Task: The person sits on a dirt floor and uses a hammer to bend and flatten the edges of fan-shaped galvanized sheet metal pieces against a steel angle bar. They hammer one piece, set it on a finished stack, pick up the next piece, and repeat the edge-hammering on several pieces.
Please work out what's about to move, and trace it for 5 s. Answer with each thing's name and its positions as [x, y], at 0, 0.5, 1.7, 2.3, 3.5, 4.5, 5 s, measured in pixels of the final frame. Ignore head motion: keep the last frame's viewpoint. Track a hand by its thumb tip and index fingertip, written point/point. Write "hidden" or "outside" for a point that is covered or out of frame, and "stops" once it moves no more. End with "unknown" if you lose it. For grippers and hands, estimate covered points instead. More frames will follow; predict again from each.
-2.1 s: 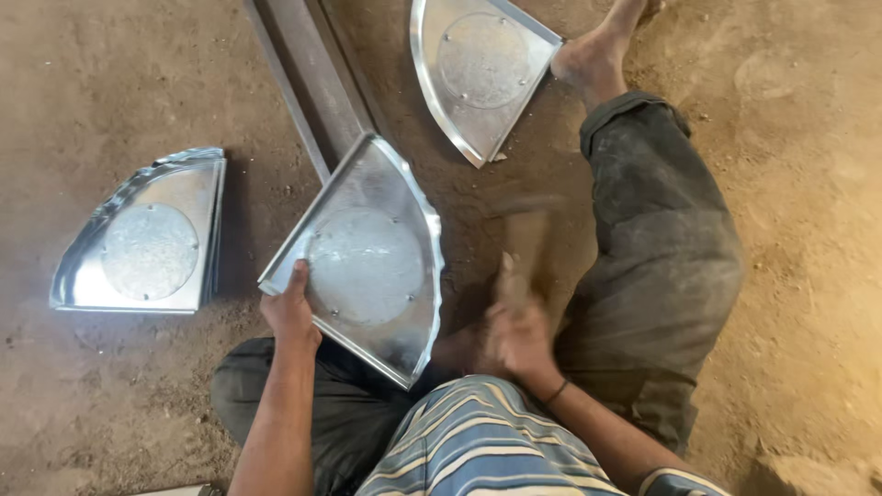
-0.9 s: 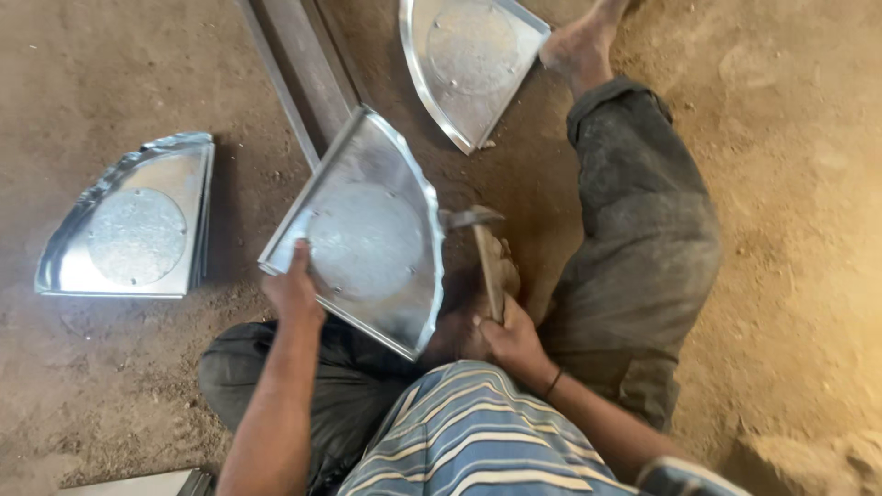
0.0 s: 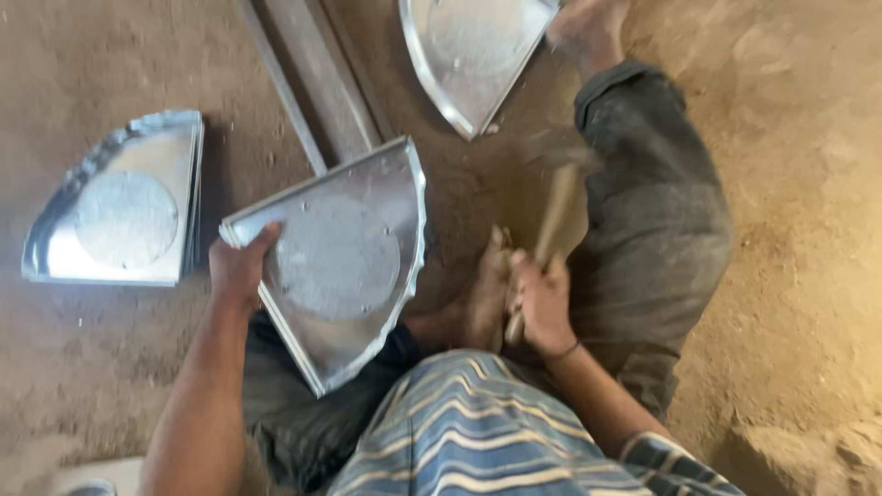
fan-shaped metal tray with crimped rim: [333, 259] [342, 267] [334, 246] [344, 236] [343, 210] [331, 175] [292, 192]
wooden-handled hammer: [554, 220] [523, 221] [479, 245] [583, 217] [565, 221] [496, 261] [493, 253]
left hand: [277, 226]/[271, 222] [287, 220]/[277, 226] [269, 230]/[265, 229] [282, 238]/[273, 232] [270, 249]/[297, 252] [325, 250]/[275, 240] [236, 257]/[258, 253]
right hand: [507, 265]/[515, 267] [488, 274]/[498, 277] [479, 284]/[485, 278] [528, 251]/[538, 259] [521, 270]/[535, 272] [492, 307]/[493, 298] [491, 297]/[493, 296]

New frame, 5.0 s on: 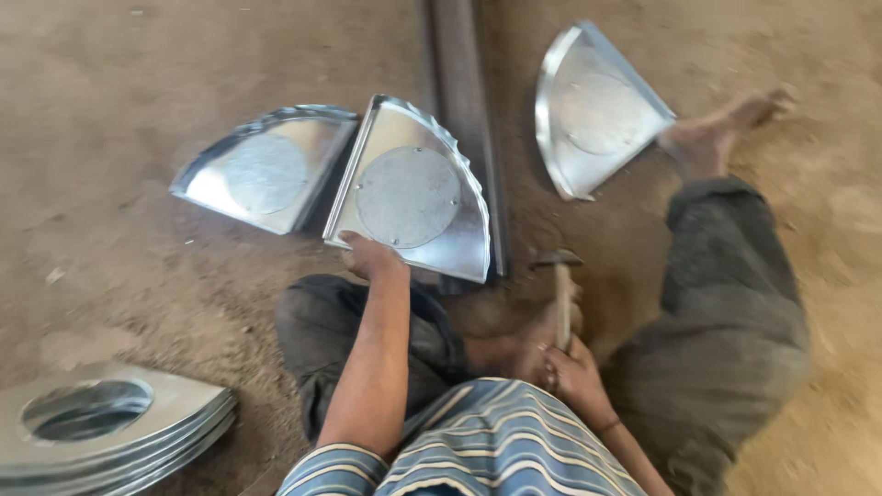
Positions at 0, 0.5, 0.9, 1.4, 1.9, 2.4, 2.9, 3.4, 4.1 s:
fan-shaped metal tray with crimped rim: [408, 197] [271, 172] [269, 163] [262, 139] stops
wooden-handled hammer: [564, 303] [557, 308] [557, 306] [558, 312] [577, 244] stops
long steel rail: [458, 96] [458, 96] [458, 96] [458, 96] [453, 71] [465, 30] [470, 17] [460, 22] [433, 62]
stack of crimped fan-shaped metal trays: [265, 171] [265, 171] [272, 170] [262, 145] stops
left hand: [344, 233]/[357, 238] [288, 222]/[308, 224] [294, 206]/[277, 207] [308, 182]/[245, 174] [461, 252]/[442, 256] [497, 261]/[470, 264] [542, 269]/[518, 279] [520, 282]/[504, 281] [486, 275]/[467, 290]
right hand: [544, 347]/[546, 346] [542, 345]/[549, 348] [543, 345]/[551, 350] [544, 350]/[550, 354] [506, 295]/[542, 258] [530, 273]/[547, 225] [595, 256]/[589, 255] [568, 252]/[544, 254] [520, 266]/[503, 262]

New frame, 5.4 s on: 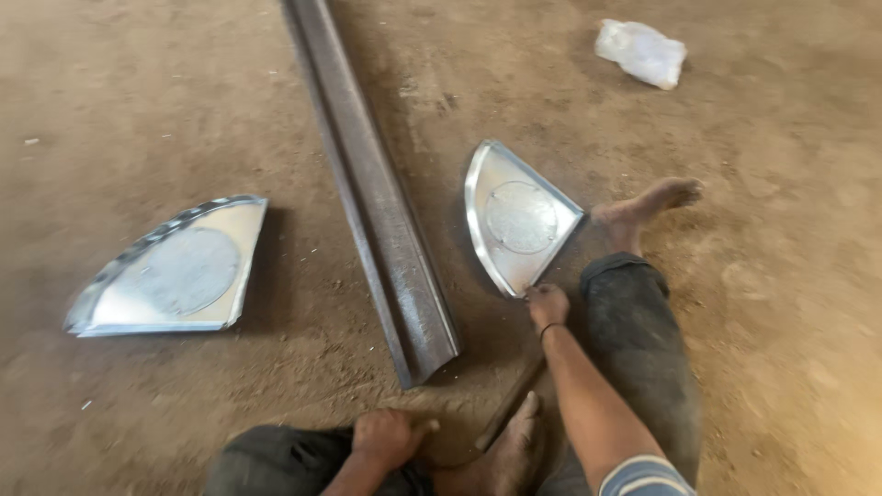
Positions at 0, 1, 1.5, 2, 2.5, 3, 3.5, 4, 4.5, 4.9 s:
fan-shaped metal tray with smooth rim: [520, 218] [459, 209] [401, 332] [398, 333] [347, 315] [337, 303] [339, 307] [336, 305] [355, 316] [354, 318]
wooden-handled hammer: [517, 393] [517, 393] [517, 393] [533, 365] [549, 374] [536, 389] [565, 361] [511, 361] [662, 353] [598, 332]
left hand: [433, 423]/[397, 432] [341, 358]/[378, 347] [356, 362]/[355, 360] [354, 353]/[354, 351] [303, 345]/[295, 364] [294, 324]/[292, 348] [298, 330]/[298, 351] [298, 327]/[293, 354] [312, 328]/[309, 346] [310, 331]/[305, 347]
right hand: [525, 281]/[532, 285] [507, 305]/[505, 268] [486, 402]/[488, 376] [512, 372]/[517, 360] [530, 359]/[540, 342] [536, 459]/[534, 461] [573, 430]/[567, 439] [526, 419]/[525, 445] [611, 439]/[579, 437] [579, 398]/[555, 418]

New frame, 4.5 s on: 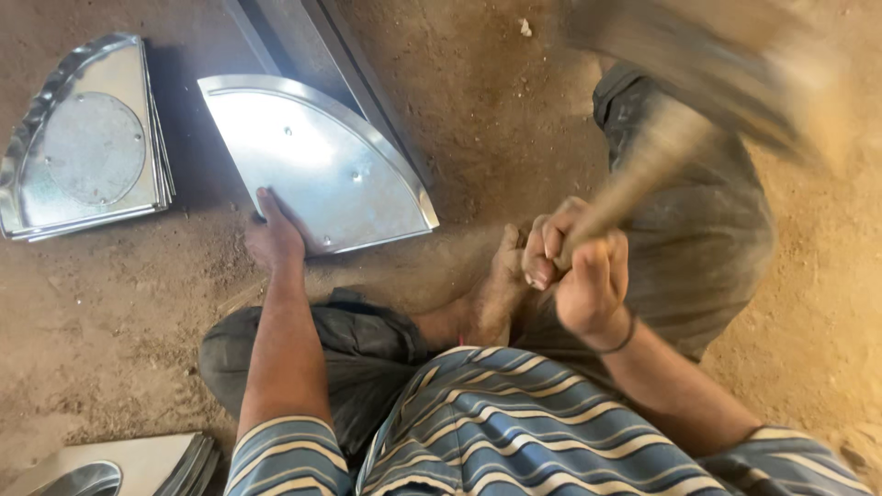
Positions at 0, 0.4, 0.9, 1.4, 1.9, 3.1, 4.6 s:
fan-shaped metal tray with smooth rim: [314, 168] [314, 171] [312, 163] [324, 177] [332, 175] [323, 172] [346, 189]
wooden-handled hammer: [655, 152] [581, 135] [485, 210] [517, 168] [510, 164] [508, 189] [495, 211]
right hand: [583, 268]/[550, 268] [560, 220]/[535, 245] [508, 251]/[510, 277] [540, 233]/[520, 267] [543, 246]/[528, 264] [517, 223]/[504, 258] [495, 256]/[493, 280]

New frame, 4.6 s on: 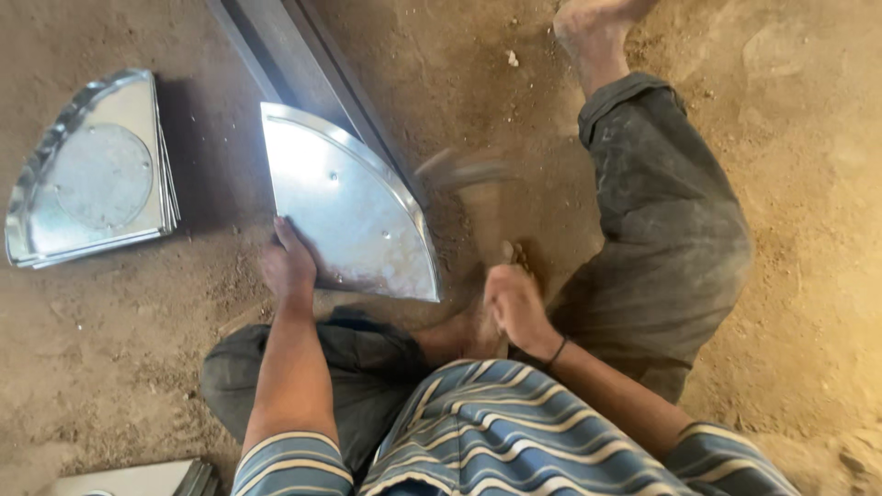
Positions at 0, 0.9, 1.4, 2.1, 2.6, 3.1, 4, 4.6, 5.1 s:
wooden-handled hammer: [489, 227] [471, 221] [479, 186] [469, 232] [505, 231] [481, 202] [437, 253] [493, 188] [517, 186]
left hand: [280, 218]/[287, 244] [281, 221]/[284, 229] [285, 222]/[288, 231] [286, 223]/[291, 234] [284, 219]/[291, 232] [269, 205]/[279, 223] [276, 203]/[291, 226] [253, 234]/[229, 230] unknown
right hand: [491, 270]/[490, 294] [492, 248]/[488, 289] [511, 231]/[508, 263] [502, 242]/[497, 283] [515, 264]/[503, 306] [511, 271]/[509, 288] [468, 294]/[490, 293] [497, 231]/[511, 244] [511, 233]/[522, 241]

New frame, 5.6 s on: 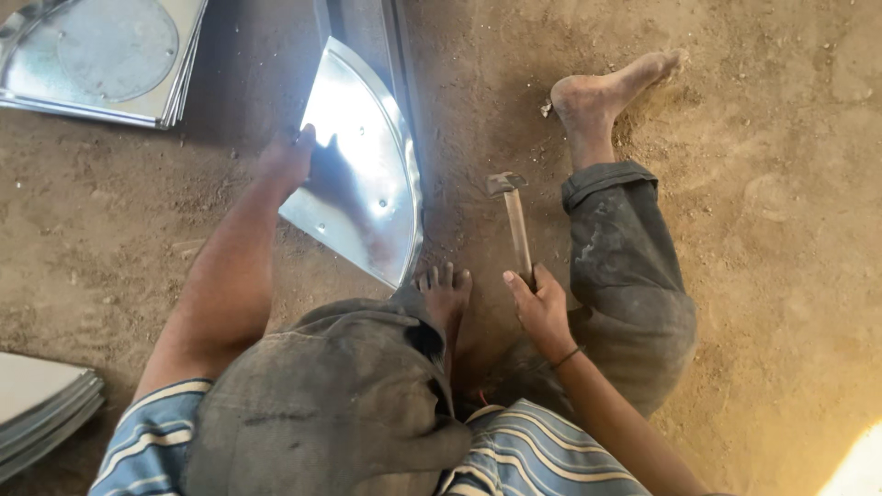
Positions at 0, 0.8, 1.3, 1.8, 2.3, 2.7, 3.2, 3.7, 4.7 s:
fan-shaped metal tray with smooth rim: [356, 168] [359, 194] [361, 194] [356, 196] [358, 212] [356, 207] [355, 203] [352, 201] [355, 217]
wooden-handled hammer: [518, 231] [669, 249] [591, 250] [472, 235] [647, 225] [591, 182] [617, 213] [453, 255] [510, 218]
left hand: [313, 126]/[291, 130] [330, 149]/[305, 166] [324, 149]/[301, 166] [320, 149]/[292, 158] [335, 168]/[308, 179] [330, 158]/[301, 168] [323, 154]/[301, 169] [324, 158]/[303, 168] [332, 168]/[316, 178]
right hand: [506, 279]/[516, 290] [559, 275]/[533, 276] [524, 263]/[508, 278] [490, 265]/[478, 294] [579, 267]/[546, 285] [556, 251]/[533, 270] [546, 261]/[510, 278] [491, 265]/[467, 294] [510, 261]/[484, 289]

